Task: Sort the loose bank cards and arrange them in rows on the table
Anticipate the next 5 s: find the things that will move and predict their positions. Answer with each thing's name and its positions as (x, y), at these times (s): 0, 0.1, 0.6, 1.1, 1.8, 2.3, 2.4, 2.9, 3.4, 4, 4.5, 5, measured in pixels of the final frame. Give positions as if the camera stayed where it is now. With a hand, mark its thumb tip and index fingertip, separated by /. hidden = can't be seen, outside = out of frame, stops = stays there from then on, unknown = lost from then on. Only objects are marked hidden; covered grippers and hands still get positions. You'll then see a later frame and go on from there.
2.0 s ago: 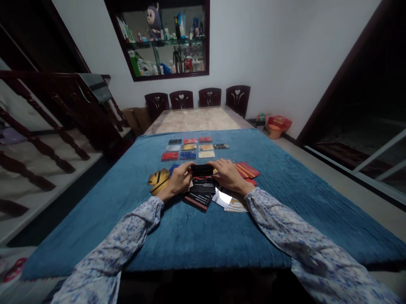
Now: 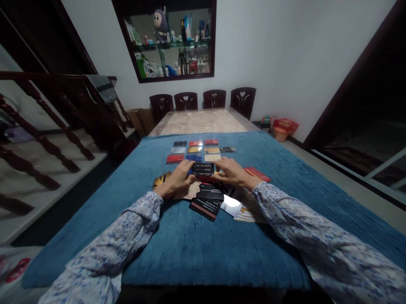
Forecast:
black card with white text: (203, 169) (202, 169) (195, 161) (187, 156) (181, 147) stops
left hand: (192, 175)/(198, 164) (190, 174)/(197, 163) (185, 168)/(190, 158) (181, 161)/(184, 153) (174, 154)/(178, 148) (173, 150)/(176, 145) stops
right hand: (212, 176)/(209, 165) (211, 175)/(208, 165) (203, 169)/(201, 160) (196, 160)/(195, 154) (189, 152)/(188, 147) (186, 148)/(186, 143) stops

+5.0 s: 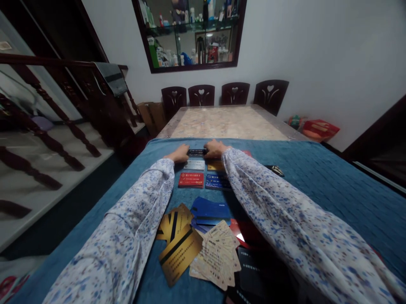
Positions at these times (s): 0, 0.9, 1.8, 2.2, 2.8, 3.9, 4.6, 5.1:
gold card with black stripe: (181, 255) (181, 255) (181, 255) (181, 255) (181, 259) (177, 231) (177, 232) (177, 229)
left hand: (186, 158)/(191, 152) (179, 165)/(184, 157) (174, 195)/(181, 185) (172, 213)/(179, 206) (169, 242)/(169, 240) (171, 238)/(177, 224) (167, 237)/(173, 235) (165, 234)/(168, 237)
right hand: (204, 157)/(205, 153) (201, 165)/(197, 162) (194, 197)/(189, 194) (189, 223)/(186, 217) (190, 251)/(177, 233) (189, 227)/(186, 217) (188, 228)/(190, 223) (187, 224)/(191, 223)

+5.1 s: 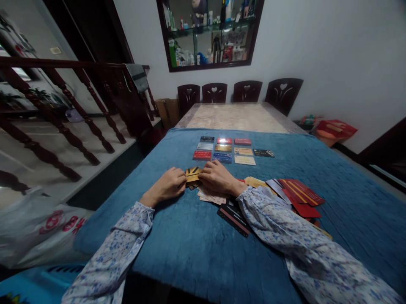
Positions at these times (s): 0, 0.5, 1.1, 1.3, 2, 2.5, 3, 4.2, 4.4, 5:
left hand: (184, 183)/(185, 186) (186, 183)/(188, 186) (184, 183)/(186, 184) (185, 182)/(186, 183) (185, 183)/(187, 179) (184, 177)/(188, 180) (186, 177)/(191, 178) (183, 175)/(186, 168) (183, 176)/(186, 172) (183, 175)/(187, 168)
right hand: (198, 179)/(201, 181) (199, 180)/(200, 181) (200, 179)/(198, 180) (201, 179)/(198, 180) (199, 175)/(199, 180) (201, 177)/(198, 174) (199, 178)/(197, 176) (201, 170)/(198, 169) (202, 172)/(197, 169) (204, 174)/(197, 166)

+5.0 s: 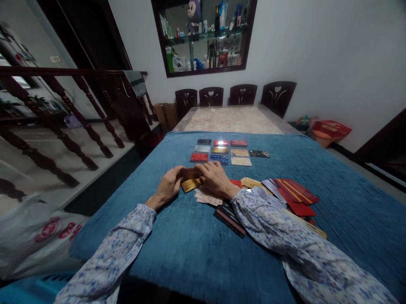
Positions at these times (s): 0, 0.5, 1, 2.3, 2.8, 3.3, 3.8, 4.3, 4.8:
gold card with black stripe: (190, 173) (190, 171) (192, 167) (214, 153) (219, 148) stops
left hand: (181, 178)/(185, 170) (182, 177)/(185, 165) (183, 175)/(186, 161) (206, 158)/(209, 153) (210, 153)/(213, 148) (212, 153)/(214, 148) (212, 153)/(214, 150) stops
right hand: (201, 176)/(194, 168) (201, 175)/(195, 163) (202, 171)/(198, 161) (224, 158)/(221, 155) (227, 154)/(225, 150) stops

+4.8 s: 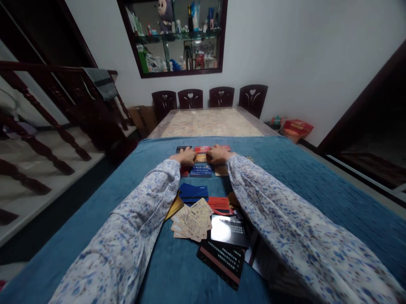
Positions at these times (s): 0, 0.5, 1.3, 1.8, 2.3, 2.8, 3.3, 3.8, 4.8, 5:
gold card with black stripe: (174, 208) (174, 208) (174, 208) (174, 208) (169, 210) (179, 201) (185, 197) (188, 195) (188, 187) (190, 185)
left hand: (192, 164)/(195, 162) (190, 163)/(196, 159) (178, 170)/(187, 161) (167, 186)/(177, 179) (166, 192)/(178, 184) (176, 193)/(180, 192) (183, 203)/(185, 194) (182, 199)/(185, 197) (175, 188)/(182, 189) (174, 187)/(181, 187)
right hand: (210, 162)/(208, 160) (210, 163)/(209, 159) (199, 164)/(196, 161) (183, 190)/(177, 186) (177, 209)/(170, 200) (188, 200)/(184, 194) (193, 198)/(192, 194) (194, 197)/(195, 193) (198, 187)/(195, 186) (199, 184)/(197, 184)

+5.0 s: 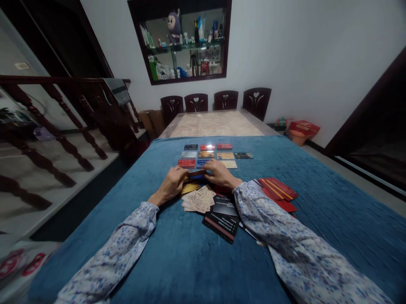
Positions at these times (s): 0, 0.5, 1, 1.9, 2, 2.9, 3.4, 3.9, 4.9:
gold card with black stripe: (197, 174) (195, 171) (192, 172) (191, 174) (191, 174) (192, 170) (193, 171) (195, 171) (202, 161)
left hand: (184, 176)/(189, 176) (183, 176)/(189, 175) (188, 175)/(192, 173) (180, 179)/(186, 172) (181, 179)/(186, 172) (183, 179)/(187, 165) (183, 178)/(187, 166) (185, 178)/(189, 170) (193, 167)/(196, 161)
right hand: (204, 174)/(202, 175) (200, 171)/(197, 168) (195, 171)/(193, 170) (204, 173)/(198, 169) (203, 174)/(197, 169) (203, 172)/(198, 164) (202, 175)/(199, 164) (204, 178)/(202, 170) (211, 166)/(210, 163)

